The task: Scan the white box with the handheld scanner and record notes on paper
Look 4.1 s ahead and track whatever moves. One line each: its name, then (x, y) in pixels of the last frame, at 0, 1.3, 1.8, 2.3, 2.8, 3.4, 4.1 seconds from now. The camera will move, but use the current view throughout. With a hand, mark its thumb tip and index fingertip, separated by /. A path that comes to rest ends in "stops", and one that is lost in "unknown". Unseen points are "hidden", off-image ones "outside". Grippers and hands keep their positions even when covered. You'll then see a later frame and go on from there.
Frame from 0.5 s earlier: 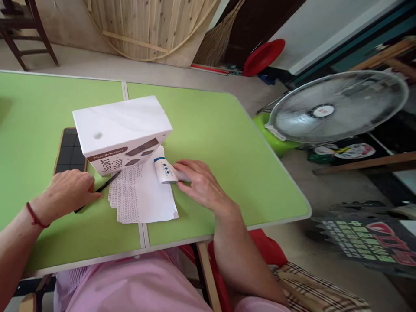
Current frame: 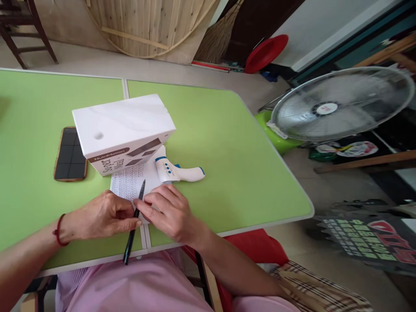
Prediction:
black pen: (135, 222) (178, 188) (175, 192) stops
left hand: (138, 221)/(119, 227) (139, 206)/(146, 210) (145, 213)/(141, 196) (144, 212)/(141, 198) (144, 212)/(142, 196) (146, 214)/(141, 194) (146, 214)/(143, 191)
right hand: (142, 205)/(134, 203) (156, 185)/(158, 185) (153, 185)/(154, 186) stops

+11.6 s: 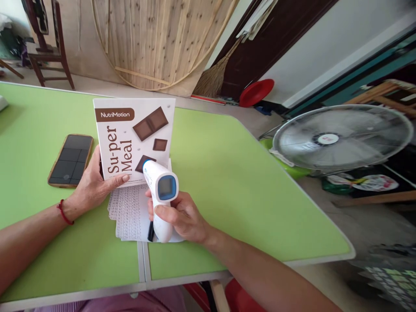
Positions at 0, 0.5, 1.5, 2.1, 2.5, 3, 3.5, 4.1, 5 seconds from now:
white Super Meal box: (135, 140) (136, 139) (131, 138) (127, 137) stops
white and blue handheld scanner: (162, 194) (173, 184) (175, 174) (184, 175) stops
black pen: (151, 230) (151, 230) (151, 230) (214, 211) (199, 197) (179, 181) (187, 191) (184, 196) (183, 197)
right hand: (152, 208)/(158, 210) (168, 201)/(163, 193) (177, 188)/(164, 185) (177, 200)/(177, 203) (163, 198)/(164, 197) (151, 185)/(152, 184) (155, 187)/(158, 191) (152, 190)/(155, 195) (152, 189)/(156, 195)

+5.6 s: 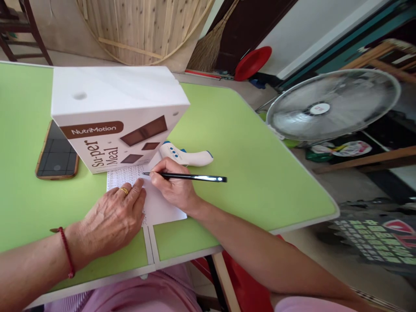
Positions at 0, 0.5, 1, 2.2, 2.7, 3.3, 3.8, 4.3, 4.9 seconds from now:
white Super Meal box: (118, 120) (118, 120) (118, 120) (118, 120) (118, 120) (113, 124) (133, 137) (129, 135) (131, 134)
white and blue handheld scanner: (183, 156) (183, 156) (183, 156) (183, 156) (183, 156) (166, 153) (225, 136) (166, 205) (150, 197)
black pen: (185, 177) (185, 178) (186, 177) (185, 176) (181, 185) (159, 195) stops
left hand: (140, 207)/(142, 193) (139, 207)/(143, 193) (138, 208)/(141, 196) (139, 207)/(141, 194) (135, 199)/(140, 194) (111, 159)/(99, 138) (121, 160)/(112, 137) (123, 164)/(113, 146) (124, 164)/(116, 147)
right hand: (152, 173)/(156, 178) (152, 175)/(156, 179) (154, 173)/(158, 177) (153, 173)/(156, 178) (165, 165)/(154, 165) (174, 164)/(163, 147) (195, 150)/(202, 143) (147, 207)/(143, 194) (137, 203)/(137, 196)

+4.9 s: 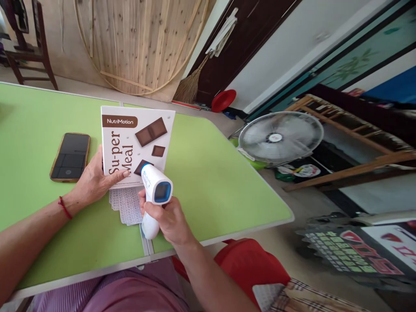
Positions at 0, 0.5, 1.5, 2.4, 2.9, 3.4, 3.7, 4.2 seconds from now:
white Super Meal box: (136, 146) (138, 147) (135, 147) (131, 134) (130, 128) stops
white and blue handheld scanner: (155, 194) (156, 195) (186, 176) (176, 170) stops
black pen: (159, 198) (159, 198) (159, 198) (159, 198) (202, 181) (175, 183) (177, 178) (174, 185)
left hand: (130, 170)/(122, 157) (130, 171)/(122, 158) (131, 168)/(117, 154) (117, 159)/(106, 137) (141, 202)/(145, 195) (166, 275)/(171, 221) (164, 273)/(166, 217) (166, 275)/(167, 218)
right hand: (140, 204)/(139, 200) (140, 204)/(138, 199) (179, 191)/(177, 174) (160, 180)/(149, 183) (179, 177)/(183, 176) (151, 182)/(151, 181) (153, 182)/(154, 182) (149, 182)/(151, 187)

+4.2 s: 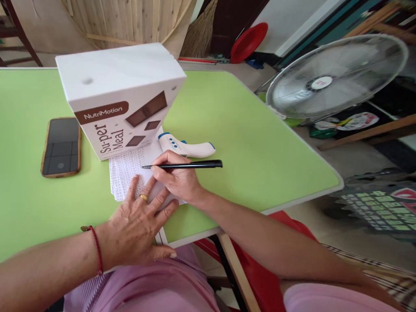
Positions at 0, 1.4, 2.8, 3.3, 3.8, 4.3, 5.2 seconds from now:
white and blue handheld scanner: (184, 148) (184, 148) (184, 148) (184, 148) (184, 148) (184, 148) (169, 146)
black pen: (183, 166) (184, 165) (187, 164) (189, 163) (186, 164) (189, 165) (152, 172)
right hand: (153, 166)/(156, 170) (155, 166)/(158, 171) (159, 165)/(162, 169) (160, 165)/(164, 169) (158, 165)/(161, 169) (159, 164)/(160, 168) (181, 154)/(169, 135)

